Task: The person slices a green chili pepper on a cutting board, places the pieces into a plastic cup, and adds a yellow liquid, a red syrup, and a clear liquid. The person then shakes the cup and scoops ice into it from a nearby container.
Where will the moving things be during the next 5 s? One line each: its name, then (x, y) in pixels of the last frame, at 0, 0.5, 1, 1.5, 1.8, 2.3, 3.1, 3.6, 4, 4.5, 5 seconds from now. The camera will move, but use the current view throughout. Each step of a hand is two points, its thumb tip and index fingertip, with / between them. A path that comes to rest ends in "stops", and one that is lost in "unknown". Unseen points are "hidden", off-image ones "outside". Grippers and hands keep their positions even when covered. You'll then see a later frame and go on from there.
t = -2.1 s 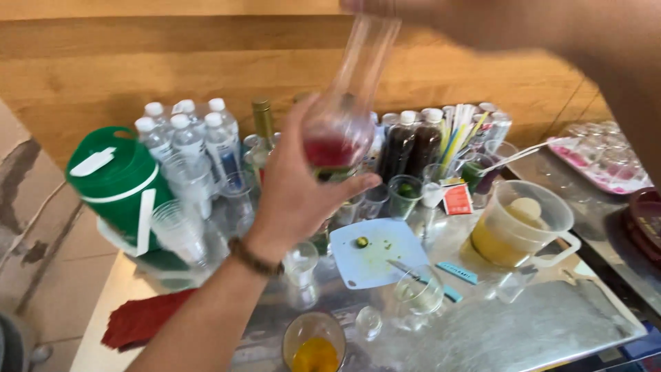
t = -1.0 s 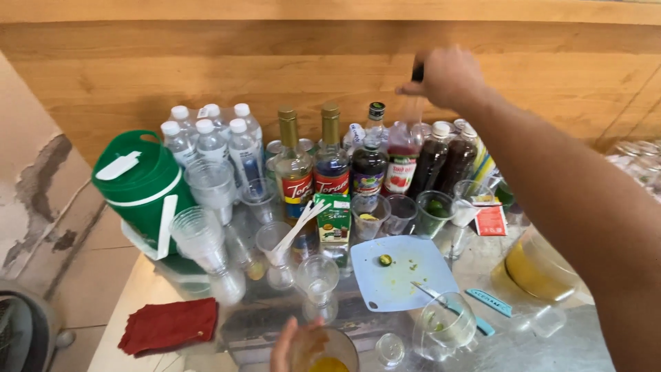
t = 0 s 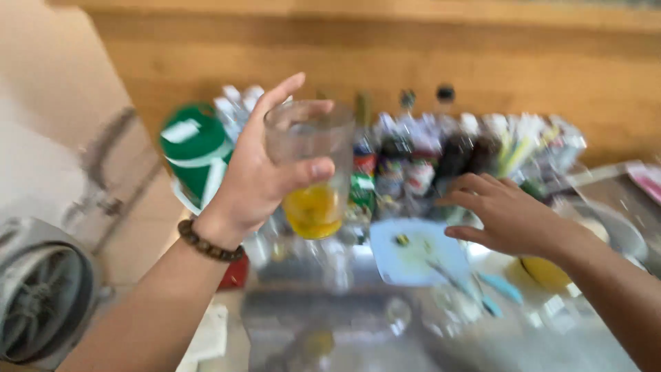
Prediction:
clear shaker cup with yellow liquid: (312, 170) (356, 298) (358, 301) (361, 294) (358, 288) (364, 293) (362, 296) (359, 293) (497, 242) (521, 236) (513, 244)
clear shaker strainer lid: (456, 300) (456, 300) (433, 268) (371, 269) (370, 277) (367, 278) (370, 285) (362, 277) (566, 245) (601, 240) (594, 245)
small clear shaker cap: (398, 312) (398, 312) (398, 312) hidden hidden hidden hidden (370, 269) (602, 248) (633, 248) (628, 251)
left hand: (329, 168)/(300, 79) (377, 338)/(342, 257) (387, 340)/(344, 268) (389, 321)/(345, 255) (388, 318)/(338, 250) (383, 315)/(334, 255) (389, 327)/(344, 258) (384, 320)/(343, 260) (361, 347)/(313, 264) (357, 323)/(353, 283) (353, 326)/(359, 293)
right hand: (447, 231)/(439, 203) (450, 307)/(463, 253) (427, 297)/(455, 253) (377, 314)/(344, 253) (387, 328)/(345, 258) (345, 303)/(361, 252) (397, 256)/(396, 231) (332, 316)/(362, 260) (516, 241)/(620, 238) (554, 230)/(656, 244) (570, 238)/(626, 252)

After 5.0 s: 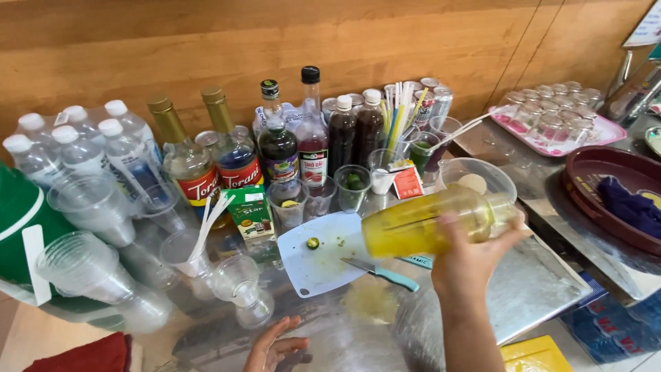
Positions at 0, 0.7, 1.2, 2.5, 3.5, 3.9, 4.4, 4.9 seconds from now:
clear shaker cup with yellow liquid: (411, 228) (412, 236) (388, 257) (360, 287) (403, 310) (395, 294) (394, 293) outside
clear shaker strainer lid: (475, 214) (472, 216) (448, 215) (363, 255) (430, 250) (459, 260) (452, 282) (458, 260)
small clear shaker cap: (502, 209) (497, 209) (469, 202) (463, 268) (446, 284) (439, 290) stops
left hand: (283, 365)/(286, 317) (304, 359)/(301, 325) (305, 365)/(303, 331) (383, 316)/(346, 219) (412, 356)/(416, 291) (409, 339)/(408, 270) (417, 339)/(382, 253) outside/(495, 369)
right hand: (456, 213)/(501, 209) (455, 215)/(499, 208) (401, 239)/(463, 200) (446, 278)/(479, 259) (420, 269)/(431, 225) (464, 275)/(482, 227) (439, 305)/(479, 261) outside

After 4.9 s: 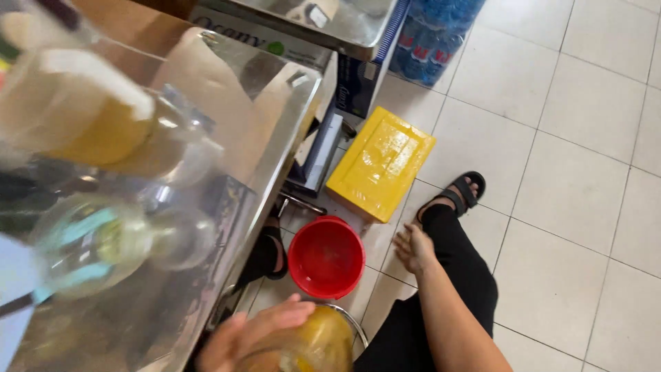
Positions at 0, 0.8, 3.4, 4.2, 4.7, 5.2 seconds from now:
clear shaker cup with yellow liquid: (299, 346) (364, 273) hidden hidden (393, 216) (444, 245)
yellow ice box lid: (381, 163) (393, 156) (339, 123) stops
translucent plastic scoop cup: hidden hidden (394, 206) (387, 203) (436, 168) (526, 206)
left hand: (255, 365)/(258, 321) (398, 293)/(345, 245) unknown
right hand: (406, 225)/(403, 226) (386, 207)/(388, 210) (416, 211)/(392, 191) (382, 196)/(396, 192) (441, 182)/(454, 148) (493, 261)/(625, 155)

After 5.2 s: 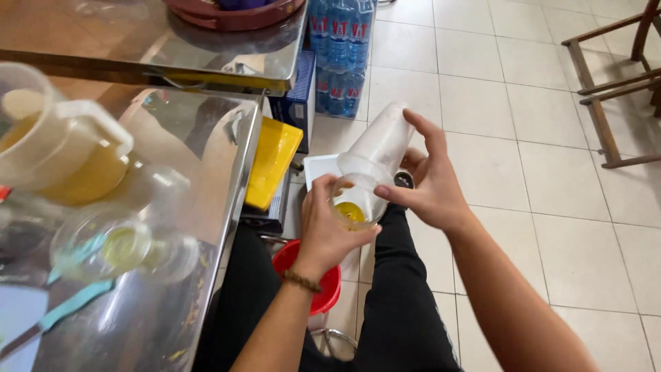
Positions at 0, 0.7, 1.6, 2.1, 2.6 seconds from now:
clear shaker cup with yellow liquid: (355, 204) (367, 213) (337, 209) (308, 255) (324, 234)
translucent plastic scoop cup: (378, 147) (404, 101) (379, 196) (342, 207) (334, 224)
left hand: (376, 233)/(339, 180) (388, 229)/(367, 136) (357, 226)/(327, 187) (316, 268)/(291, 249) (330, 240)/(309, 228)
right hand: (373, 187)/(413, 102) (395, 186)/(434, 66) (381, 192)/(396, 188) (337, 212)/(349, 195) (331, 225)/(337, 217)

